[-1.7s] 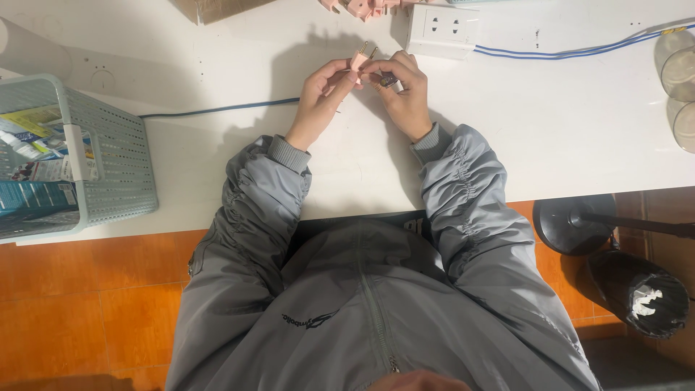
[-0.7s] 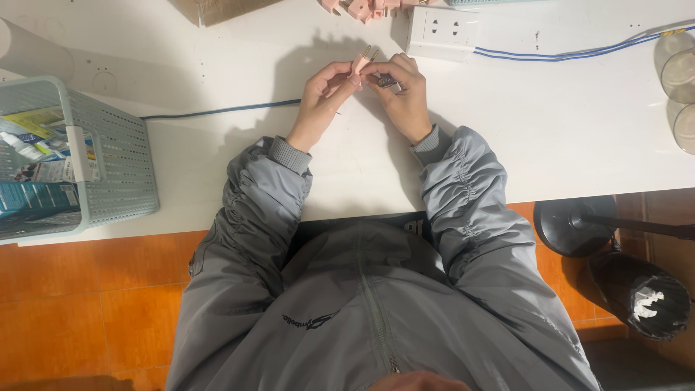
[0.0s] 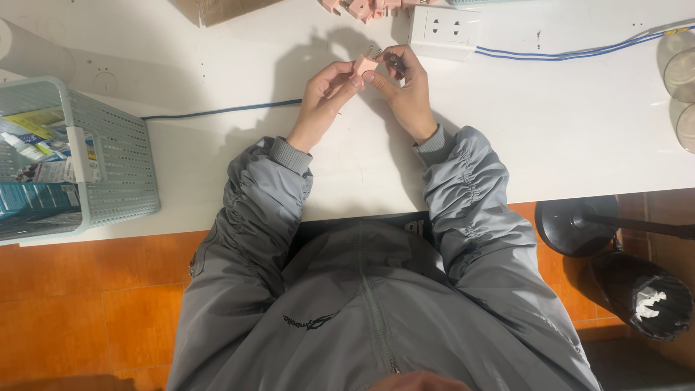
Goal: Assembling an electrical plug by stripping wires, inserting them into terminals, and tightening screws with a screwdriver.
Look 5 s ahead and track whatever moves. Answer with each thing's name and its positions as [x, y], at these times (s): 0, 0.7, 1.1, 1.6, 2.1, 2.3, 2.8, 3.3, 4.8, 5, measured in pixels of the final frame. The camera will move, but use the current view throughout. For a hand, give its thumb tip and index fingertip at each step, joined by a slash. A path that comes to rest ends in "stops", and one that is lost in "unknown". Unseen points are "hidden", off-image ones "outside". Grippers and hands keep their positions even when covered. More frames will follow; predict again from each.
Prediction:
pink two-pin plug: [366, 65] [364, 67] [356, 59] [345, 53] stops
left hand: [359, 78]/[362, 74] [360, 80]/[362, 75] [350, 71]/[356, 65] [339, 63]/[344, 53] stops
right hand: [364, 72]/[380, 62] [371, 67]/[382, 59] [384, 58]/[390, 52] [387, 55]/[389, 51] [385, 56]/[386, 50] [384, 58]/[385, 50] [382, 59]/[384, 49] [382, 59]/[383, 49] stops

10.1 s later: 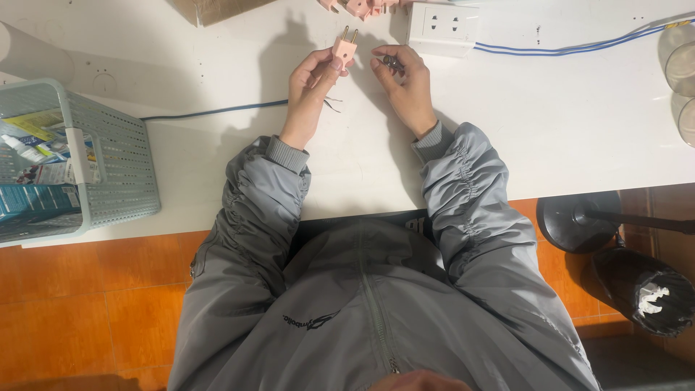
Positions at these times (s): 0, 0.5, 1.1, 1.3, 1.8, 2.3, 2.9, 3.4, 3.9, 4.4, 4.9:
pink two-pin plug: [344, 51] [344, 51] [344, 52] [344, 52] [345, 51] [345, 52] [321, 38] [316, 36] [323, 41] [327, 45] [329, 45]
small clear-handled screwdriver: [392, 63] [391, 63] [391, 63] [391, 63] [391, 63] [391, 64] [378, 78] [385, 52] [388, 49] [377, 61] [376, 66]
left hand: [338, 62]/[343, 51] [338, 62]/[344, 52] [338, 62]/[343, 52] [338, 62]/[343, 52] [338, 62]/[344, 51] [338, 62]/[343, 52] [316, 49]/[322, 41] [310, 46]/[316, 38] [318, 51]/[323, 45] stops
right hand: [375, 61]/[375, 53] [374, 62]/[374, 53] [374, 63]/[374, 54] [374, 63]/[374, 54] [374, 63]/[373, 54] [374, 63]/[373, 54] [365, 78]/[361, 71] [374, 58]/[373, 44] [388, 61]/[404, 46] [377, 70]/[380, 58] [374, 70]/[378, 64]

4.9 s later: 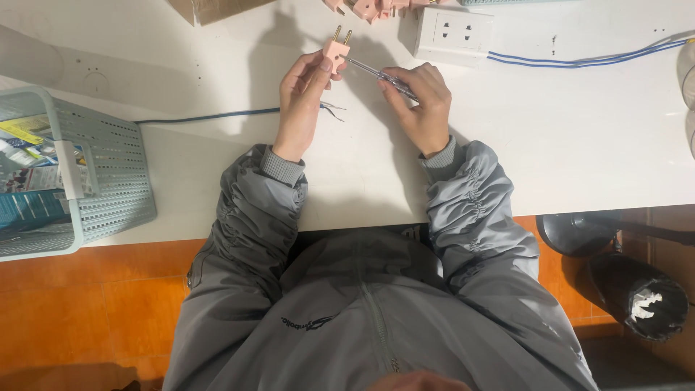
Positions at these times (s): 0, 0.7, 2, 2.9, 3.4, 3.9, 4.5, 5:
pink two-pin plug: [336, 53] [337, 54] [340, 55] [339, 55] [339, 55] [343, 59] stops
left hand: [326, 64]/[333, 55] [329, 65]/[335, 56] [334, 67]/[335, 59] [331, 65]/[334, 58] [335, 67]/[334, 59] [341, 72]/[337, 65] stops

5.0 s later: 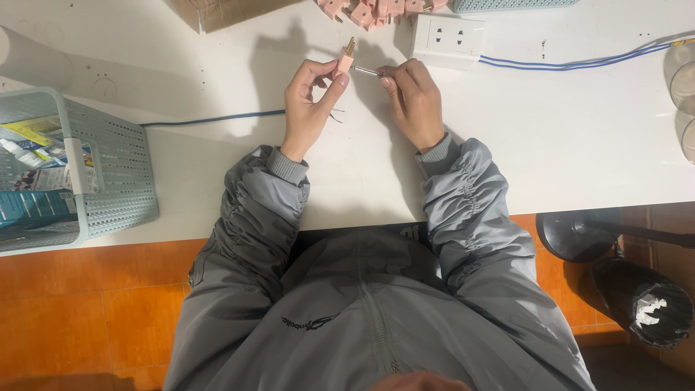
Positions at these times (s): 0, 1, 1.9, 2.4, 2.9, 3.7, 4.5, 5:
small clear-handled screwdriver: [378, 74] [382, 75] [383, 79] [382, 79] [366, 91] [386, 95] stops
left hand: [343, 77]/[337, 72] [341, 76]/[335, 71] [341, 76]/[334, 70] [338, 75]/[334, 69] [331, 76]/[329, 73] [331, 78]/[329, 65] [226, 68]/[205, 50] [225, 70]/[206, 54]
right hand: [385, 79]/[380, 69] [382, 80]/[381, 70] [379, 85]/[386, 75] [379, 84]/[380, 75] [367, 96]/[362, 102] [357, 83]/[362, 55] unknown

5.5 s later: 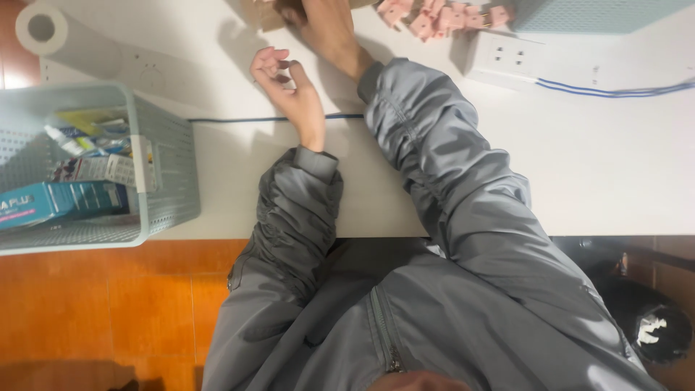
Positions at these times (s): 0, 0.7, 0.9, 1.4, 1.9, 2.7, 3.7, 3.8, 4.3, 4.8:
blue cable with stripped ends: [280, 118] [282, 110] [286, 106] [292, 104] stops
left hand: [292, 67]/[279, 53] [379, 112]/[369, 111] [392, 101]/[383, 104] [414, 106]/[407, 108] [415, 106]/[409, 109] stops

